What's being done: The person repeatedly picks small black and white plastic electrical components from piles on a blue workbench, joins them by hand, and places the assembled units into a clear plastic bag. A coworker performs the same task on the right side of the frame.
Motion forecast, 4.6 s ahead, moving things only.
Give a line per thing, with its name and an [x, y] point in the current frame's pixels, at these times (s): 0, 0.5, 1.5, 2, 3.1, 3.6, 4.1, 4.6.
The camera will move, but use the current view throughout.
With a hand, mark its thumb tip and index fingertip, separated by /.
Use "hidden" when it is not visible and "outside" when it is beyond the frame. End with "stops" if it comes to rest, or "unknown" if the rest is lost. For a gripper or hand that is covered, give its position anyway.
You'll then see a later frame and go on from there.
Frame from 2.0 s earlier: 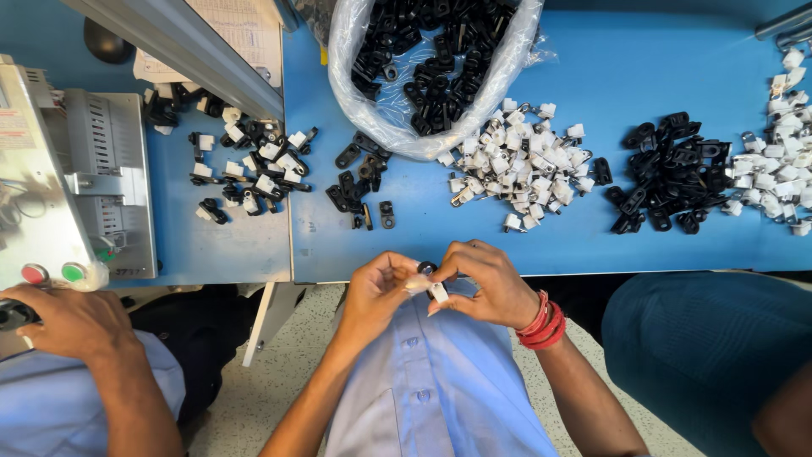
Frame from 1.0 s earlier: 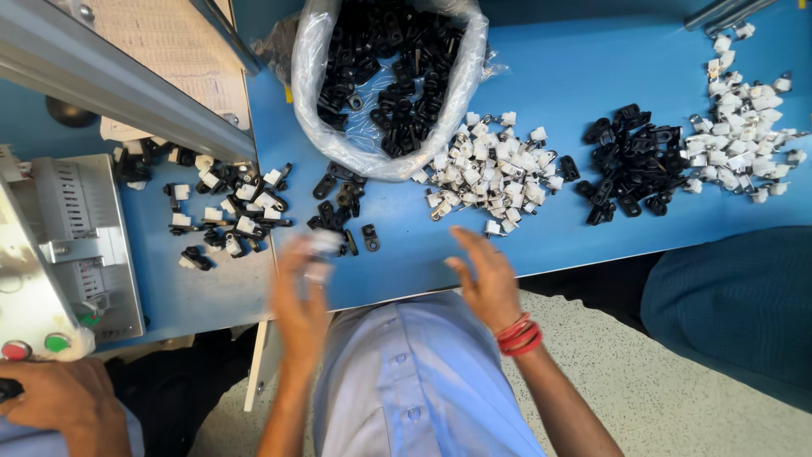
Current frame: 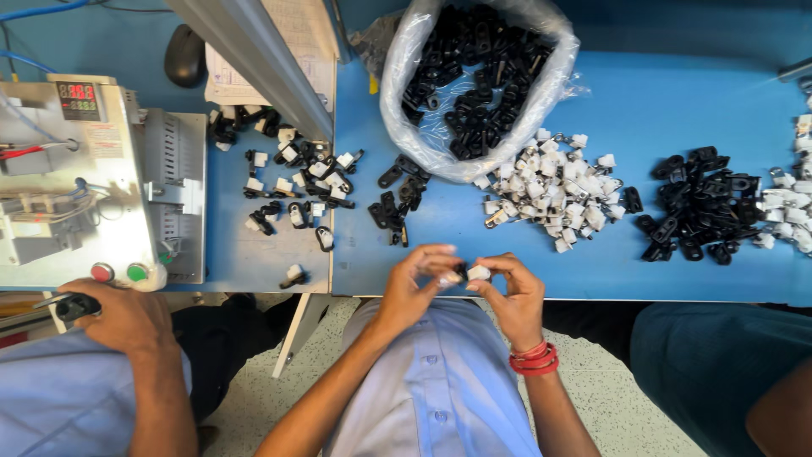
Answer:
black plastic housing: [461, 272] [435, 308] [468, 281] [476, 279] [470, 281] [472, 276] [452, 282] [250, 221]
white plastic connector: [478, 273] [458, 309] [467, 292] [488, 296] [474, 303] [474, 300] [465, 285] hidden
left hand: [448, 277]/[450, 251] [432, 290]/[449, 296] [440, 294]/[445, 290] [452, 283]/[459, 281] [435, 284]/[450, 270] [451, 302]/[462, 276] [449, 299]/[455, 272] [280, 244]/[264, 217]
right hand: [469, 284]/[479, 261] [467, 308]/[461, 297] [454, 305]/[481, 288] [470, 294]/[494, 285] [468, 310]/[476, 287] [469, 305]/[479, 285] [471, 294]/[460, 262] [489, 234]/[506, 225]

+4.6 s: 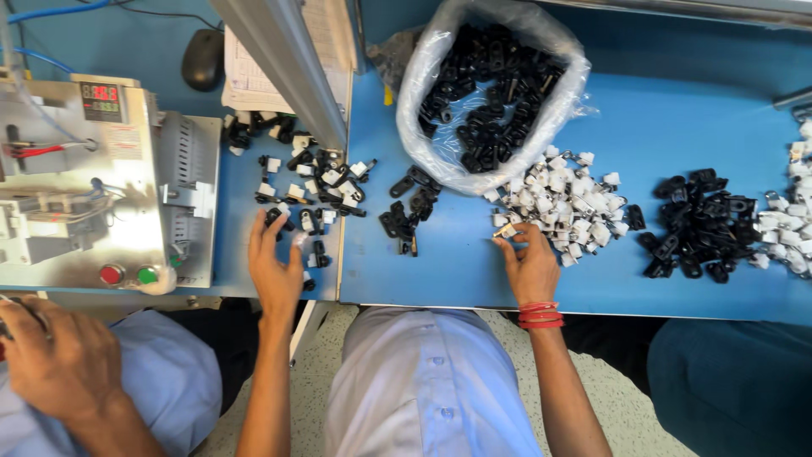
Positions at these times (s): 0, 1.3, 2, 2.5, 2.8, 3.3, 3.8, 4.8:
white plastic connector: [506, 231] [498, 244] [505, 258] [490, 298] [481, 304] [502, 283] stops
black plastic housing: hidden hidden [442, 221] [461, 300] [476, 323] [489, 273] [498, 275] [488, 275]
left hand: [296, 242]/[282, 215] [314, 176]/[278, 155] [443, 235]/[449, 202] [458, 281]/[471, 288] [458, 304]/[458, 291] [476, 283]/[482, 258] [471, 289]/[475, 282] [465, 270]/[479, 269]
right hand: [501, 240]/[518, 232] [496, 252]/[507, 239] [506, 264]/[513, 242] [499, 294]/[491, 283] [498, 306]/[484, 287] [499, 294]/[508, 267] [493, 296]/[520, 280] [487, 281]/[516, 274]

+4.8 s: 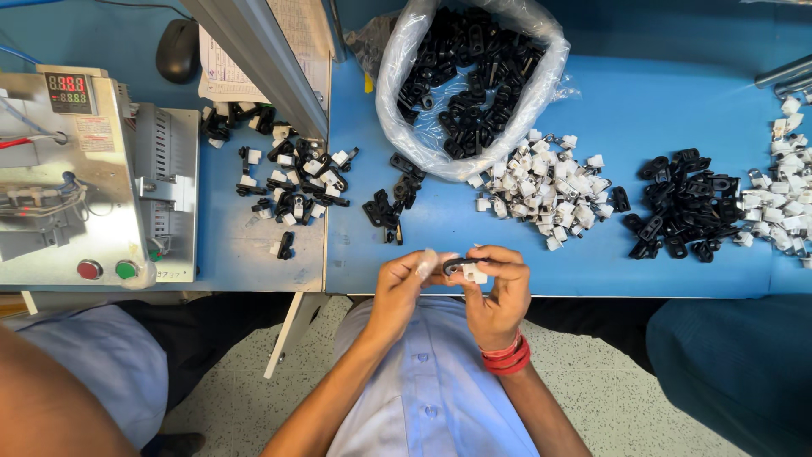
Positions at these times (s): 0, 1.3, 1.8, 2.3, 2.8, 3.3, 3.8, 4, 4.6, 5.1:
white plastic connector: [473, 273] [451, 300] [451, 298] [345, 215] hidden hidden hidden hidden hidden hidden
black plastic housing: [457, 265] [443, 279] [449, 277] [336, 227] hidden hidden hidden hidden hidden hidden
black plastic housing: hidden hidden hidden hidden [366, 209] [445, 252] [435, 293] [448, 311] [468, 257] [473, 273]
white plastic connector: hidden hidden hidden hidden [490, 207] [474, 256] [464, 293] [462, 299] [477, 271] [479, 283]
left hand: [435, 261]/[450, 260] [438, 297]/[445, 273] [434, 293]/[442, 263] [339, 238]/[335, 220] [363, 216]/[355, 194] [433, 249]/[437, 229] [429, 273]/[445, 285] [434, 292]/[439, 287] [441, 274]/[448, 244] [428, 287]/[444, 271]
right hand: [453, 272]/[482, 263] [435, 324]/[451, 288] [430, 316]/[453, 280] [443, 251]/[458, 218] [483, 209]/[496, 203] [474, 263]/[475, 253] [466, 288]/[455, 277] [469, 295]/[456, 280] [466, 281]/[484, 256] [459, 292]/[495, 279]

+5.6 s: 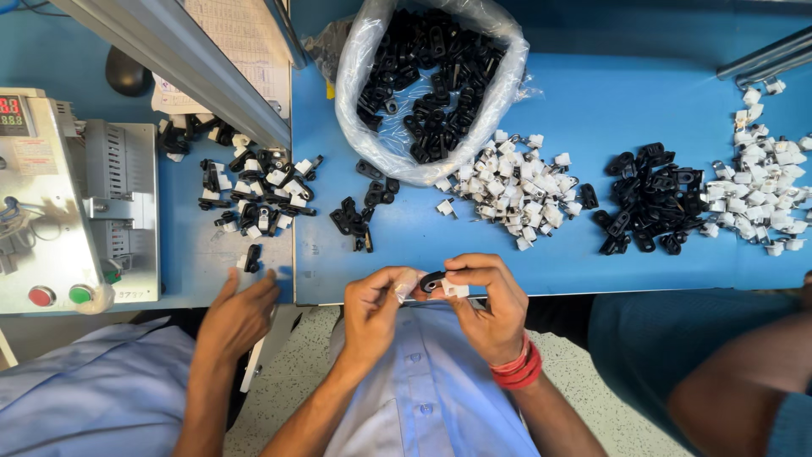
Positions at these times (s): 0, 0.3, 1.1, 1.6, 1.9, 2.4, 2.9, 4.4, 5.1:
black plastic housing: [433, 281] [422, 276] [427, 283] [416, 272] [317, 235] [215, 234] stops
white plastic connector: [454, 288] [438, 294] [434, 309] [433, 274] [327, 222] [222, 242] stops
white plastic connector: [445, 207] [445, 207] [445, 207] [445, 207] [445, 207] [428, 259] [448, 257] [460, 337] [355, 345]
black plastic housing: hidden hidden hidden hidden hidden [357, 232] [423, 264] [441, 329] [421, 299]
left hand: [407, 279]/[421, 277] [407, 277]/[415, 272] [403, 296]/[415, 283] [397, 287]/[405, 259] [318, 249]/[311, 226] [363, 243]/[348, 216] [418, 287]/[420, 250] [433, 309]/[446, 304] [418, 315]/[408, 311]
right hand: [447, 284]/[458, 276] [426, 304]/[443, 286] [415, 331]/[437, 298] [424, 291]/[428, 266] [427, 259]/[438, 223] [429, 264]/[436, 249] [442, 270]/[446, 252] [465, 316]/[459, 302] [435, 308]/[434, 282]

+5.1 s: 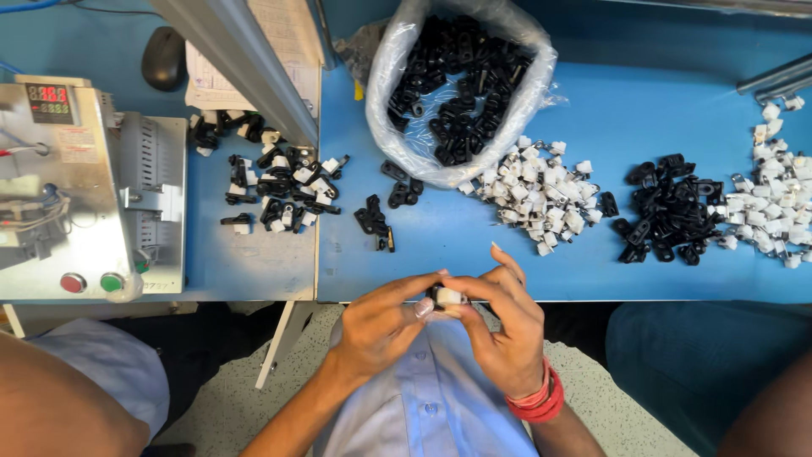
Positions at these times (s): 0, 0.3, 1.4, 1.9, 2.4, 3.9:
white plastic connector: [449, 298] [452, 312] [452, 316] [432, 331] [422, 309] hidden
black plastic housing: [435, 294] [443, 297] [455, 284] [444, 287] [442, 279] hidden
left hand: [430, 311]/[422, 306] [432, 317]/[432, 286] [426, 286]/[440, 281] [424, 279]/[434, 273] [430, 286]/[436, 276] [288, 207]/[264, 175]
right hand: [449, 304]/[450, 278] [448, 329]/[456, 291] [455, 290]/[476, 276] [447, 310]/[444, 285] [439, 326]/[446, 289] [491, 193]/[493, 179]

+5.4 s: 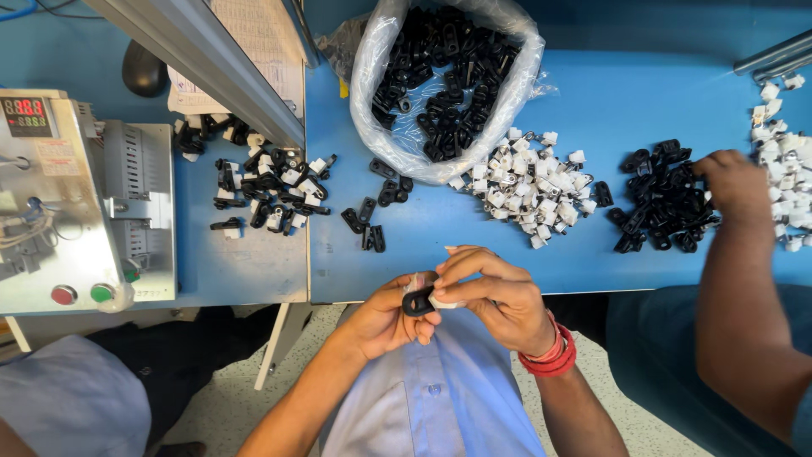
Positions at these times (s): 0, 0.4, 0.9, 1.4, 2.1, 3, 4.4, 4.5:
black plastic housing: [417, 302] [433, 274] [449, 266] [440, 270] [432, 270] [441, 271] hidden hidden
white plastic connector: [444, 298] [442, 269] [457, 280] [455, 270] [445, 292] [445, 293] hidden hidden
left hand: [414, 287]/[426, 288] [426, 287]/[422, 273] [431, 283]/[443, 275] [416, 283]/[429, 274] [415, 265]/[423, 269] [416, 279]/[430, 267] [332, 232]/[329, 204] [336, 229]/[336, 204]
right hand: [452, 299]/[442, 294] [450, 277]/[440, 255] [447, 291]/[465, 270] [442, 280]/[467, 260] [426, 311]/[443, 278] [424, 315]/[450, 278] [465, 250]/[472, 239] [457, 261]/[454, 243]

